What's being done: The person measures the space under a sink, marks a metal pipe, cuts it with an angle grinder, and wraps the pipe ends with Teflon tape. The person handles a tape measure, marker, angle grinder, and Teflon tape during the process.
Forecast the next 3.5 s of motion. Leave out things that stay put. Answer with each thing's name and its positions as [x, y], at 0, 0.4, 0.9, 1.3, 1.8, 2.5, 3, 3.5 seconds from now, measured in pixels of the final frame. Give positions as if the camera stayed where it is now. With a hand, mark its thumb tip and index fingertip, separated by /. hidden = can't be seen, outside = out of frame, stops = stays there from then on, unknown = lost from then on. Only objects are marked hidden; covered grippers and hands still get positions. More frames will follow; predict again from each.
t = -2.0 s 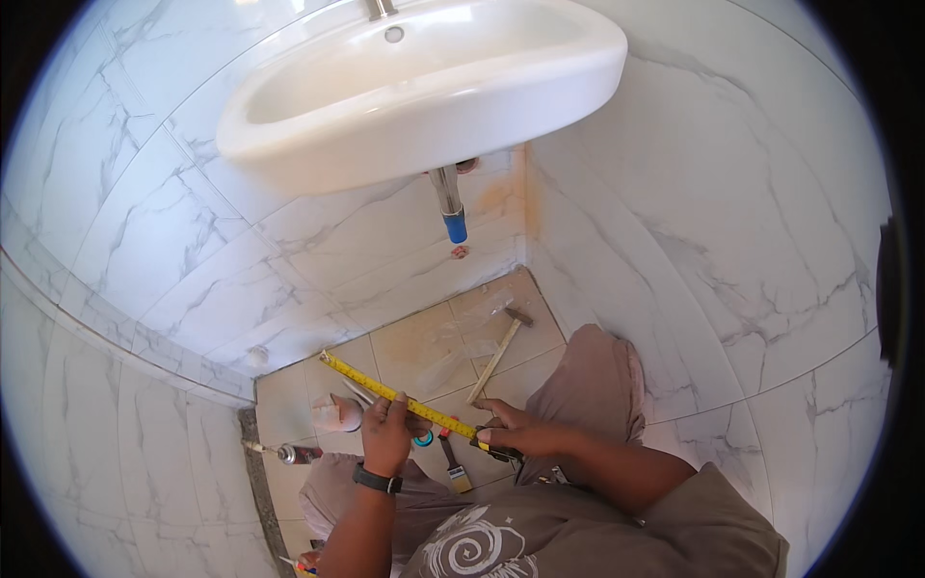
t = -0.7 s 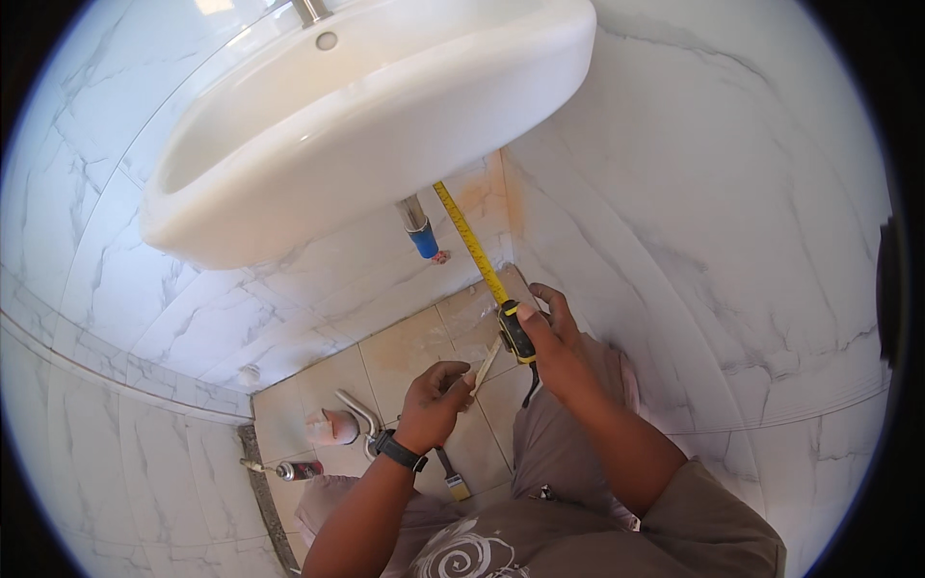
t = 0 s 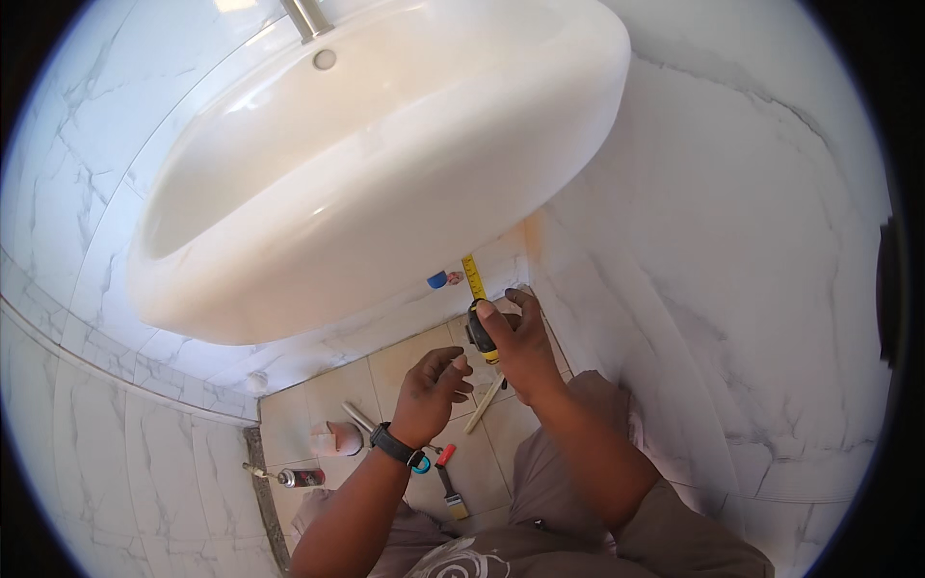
yellow and black tape measure: [483, 329] [452, 339] [450, 339] [453, 341] [451, 342] stops
left hand: [460, 360]/[461, 352] [421, 318]/[443, 323] [426, 316]/[445, 325] [435, 292]/[439, 297] [441, 291]/[446, 288] [434, 297]/[441, 280] [436, 297]/[445, 281] [430, 305]/[440, 287]
right hand: [481, 306]/[507, 298] [447, 317]/[479, 306] [444, 322]/[474, 307] [443, 325]/[474, 309] stops

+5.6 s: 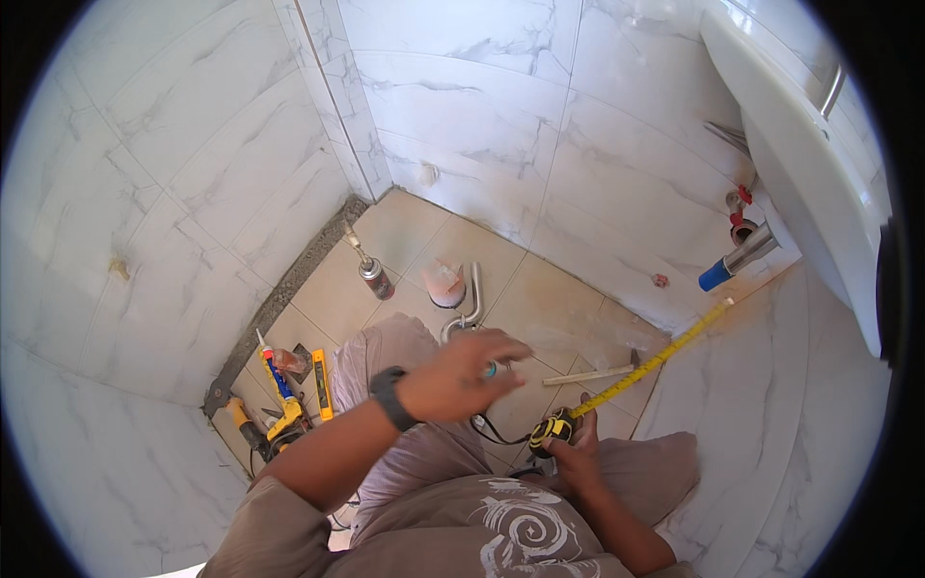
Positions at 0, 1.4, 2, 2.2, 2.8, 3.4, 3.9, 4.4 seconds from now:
yellow and black tape measure: [552, 432] [562, 391] [541, 407] [533, 418] [525, 437] stops
chrome P-trap pipe: [471, 311] [504, 271] [382, 316] [411, 310] [488, 354] [501, 354] [512, 315] [510, 352]
left hand: [525, 374]/[525, 356] [504, 279]/[500, 263] [403, 324]/[399, 314] [424, 312]/[421, 312] [489, 400]/[491, 375] [500, 398]/[507, 390] [523, 373]/[515, 354] [514, 352]/[519, 330]
right hand: [549, 439]/[576, 397] [556, 402]/[582, 378] [532, 403]/[555, 370] [520, 411]/[545, 402] [516, 347]/[526, 315] [500, 352]/[533, 299] [506, 335]/[554, 279] [496, 408]/[498, 364]

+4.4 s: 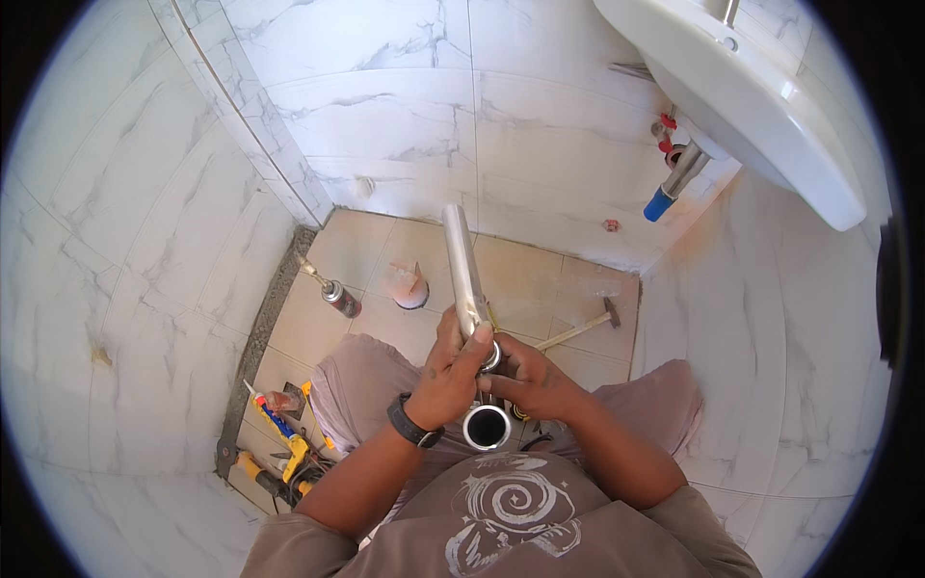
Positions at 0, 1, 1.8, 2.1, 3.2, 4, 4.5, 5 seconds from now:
chrome P-trap pipe: [477, 329] [489, 381] [489, 386] [492, 384] [488, 386] [470, 372] [410, 266] [413, 265]
left hand: [478, 327]/[481, 308] [481, 301]/[474, 285] [485, 308]/[472, 282] [489, 307]/[476, 279] [485, 310]/[464, 275] [456, 324]/[456, 315] [392, 223]/[398, 225] [400, 225]/[406, 234]
right hand: [479, 384]/[471, 344] [495, 421]/[492, 383] [468, 420]/[483, 402] [494, 435]/[490, 408] [483, 428]/[482, 399] [463, 406]/[461, 374] [508, 354]/[512, 352] [515, 420]/[543, 402]

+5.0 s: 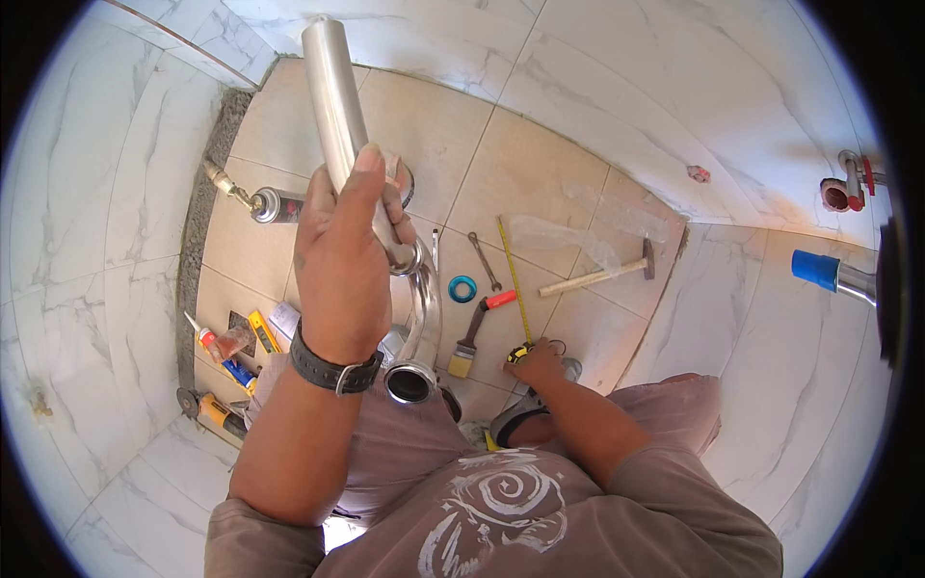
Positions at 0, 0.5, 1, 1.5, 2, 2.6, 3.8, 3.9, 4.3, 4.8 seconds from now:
yellow and black tape measure: [520, 355] [545, 493] hidden hidden outside hidden outside outside hidden [410, 534]
chrome P-trap pipe: [397, 249] [419, 254] [375, 345] [342, 388] [324, 374] [324, 367] [322, 369] [322, 366] [323, 437] [329, 443]
left hand: [367, 153]/[384, 159] [398, 147]/[400, 158] [232, 272]/[263, 241] [222, 357]/[237, 316] [203, 346]/[228, 317] [210, 334]/[236, 310] [204, 337]/[231, 325] [206, 336]/[233, 319] [173, 402]/[194, 357] [130, 400]/[145, 315]
right hand: [509, 366]/[544, 345] [539, 350]/[546, 290] [487, 486]/[494, 412] [462, 519]/[464, 449] [459, 529]/[462, 453] [457, 527]/[463, 457] [458, 526]/[463, 449] [458, 525]/[464, 449] [459, 512]/[463, 428] [511, 299]/[519, 289]

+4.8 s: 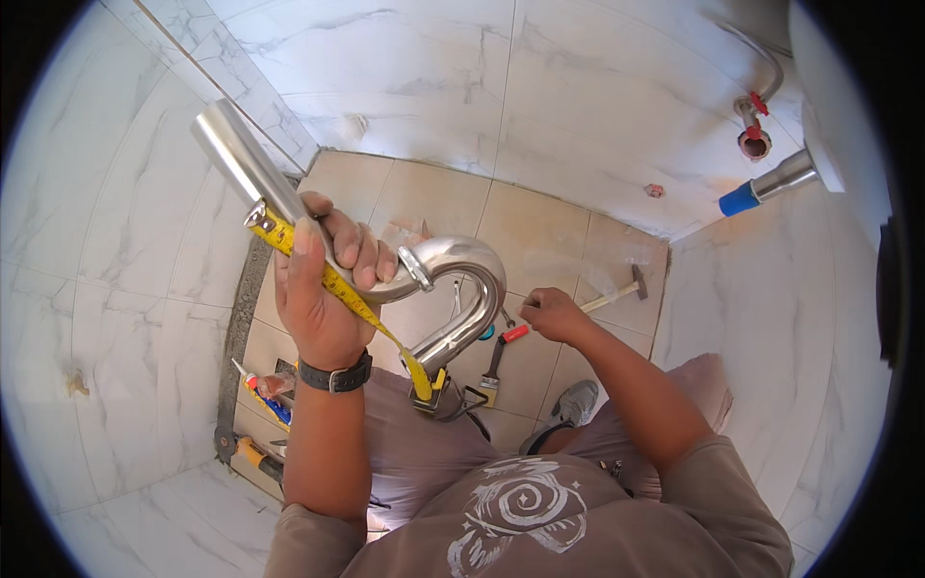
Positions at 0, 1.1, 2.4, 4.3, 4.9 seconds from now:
yellow and black tape measure: [434, 393] [405, 300] [442, 452] [414, 373] [473, 311]
chrome P-trap pipe: [390, 279] [430, 240] [529, 375] [384, 250] [410, 233]
white and red marker pen: [457, 298] [531, 160] [663, 305] [580, 283] [479, 289]
left hand: [293, 234]/[321, 199] [424, 221]/[445, 204] [563, 320]/[570, 283] [426, 264]/[392, 244] [431, 212]/[411, 219]
right hand: [516, 313]/[524, 310] [520, 187]/[515, 191] [580, 296]/[568, 270] [569, 274]/[562, 263] [459, 336]/[469, 276]

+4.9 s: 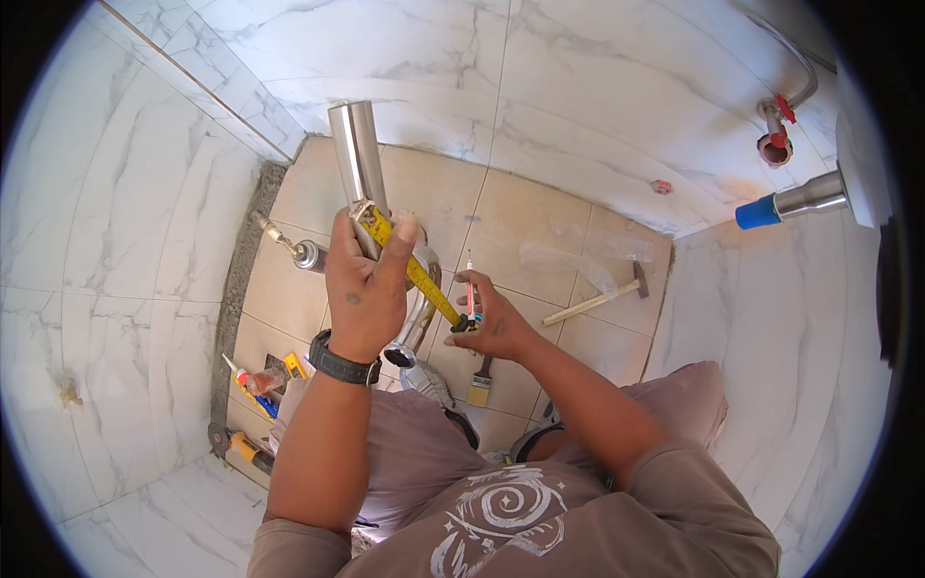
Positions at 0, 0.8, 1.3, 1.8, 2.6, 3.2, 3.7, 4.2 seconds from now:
yellow and black tape measure: [462, 327] [510, 283] [510, 295] stops
chrome P-trap pipe: [390, 246] [381, 258] [382, 247] [377, 257] [425, 326] [423, 348] [430, 352] [387, 274]
white and red marker pen: [471, 293] [522, 271] [469, 224] [467, 199] [591, 240] [563, 270] [533, 276] [543, 216]
clear marker cap: hidden hidden hidden hidden [447, 269] [449, 290] [460, 298] [506, 241]
left hand: [413, 222]/[392, 227] [411, 229]/[379, 231] [412, 242]/[389, 239] [407, 246]/[387, 250] [421, 274]/[424, 265] [417, 295]/[423, 284] [438, 304]/[439, 296] [423, 274]/[404, 268]
right hand: [450, 341]/[461, 277] [517, 296]/[520, 262] [476, 232]/[466, 214] [456, 216]/[465, 184] [561, 238]/[542, 200] [578, 238]/[526, 261] [513, 252]/[492, 280] [505, 233]/[507, 248]

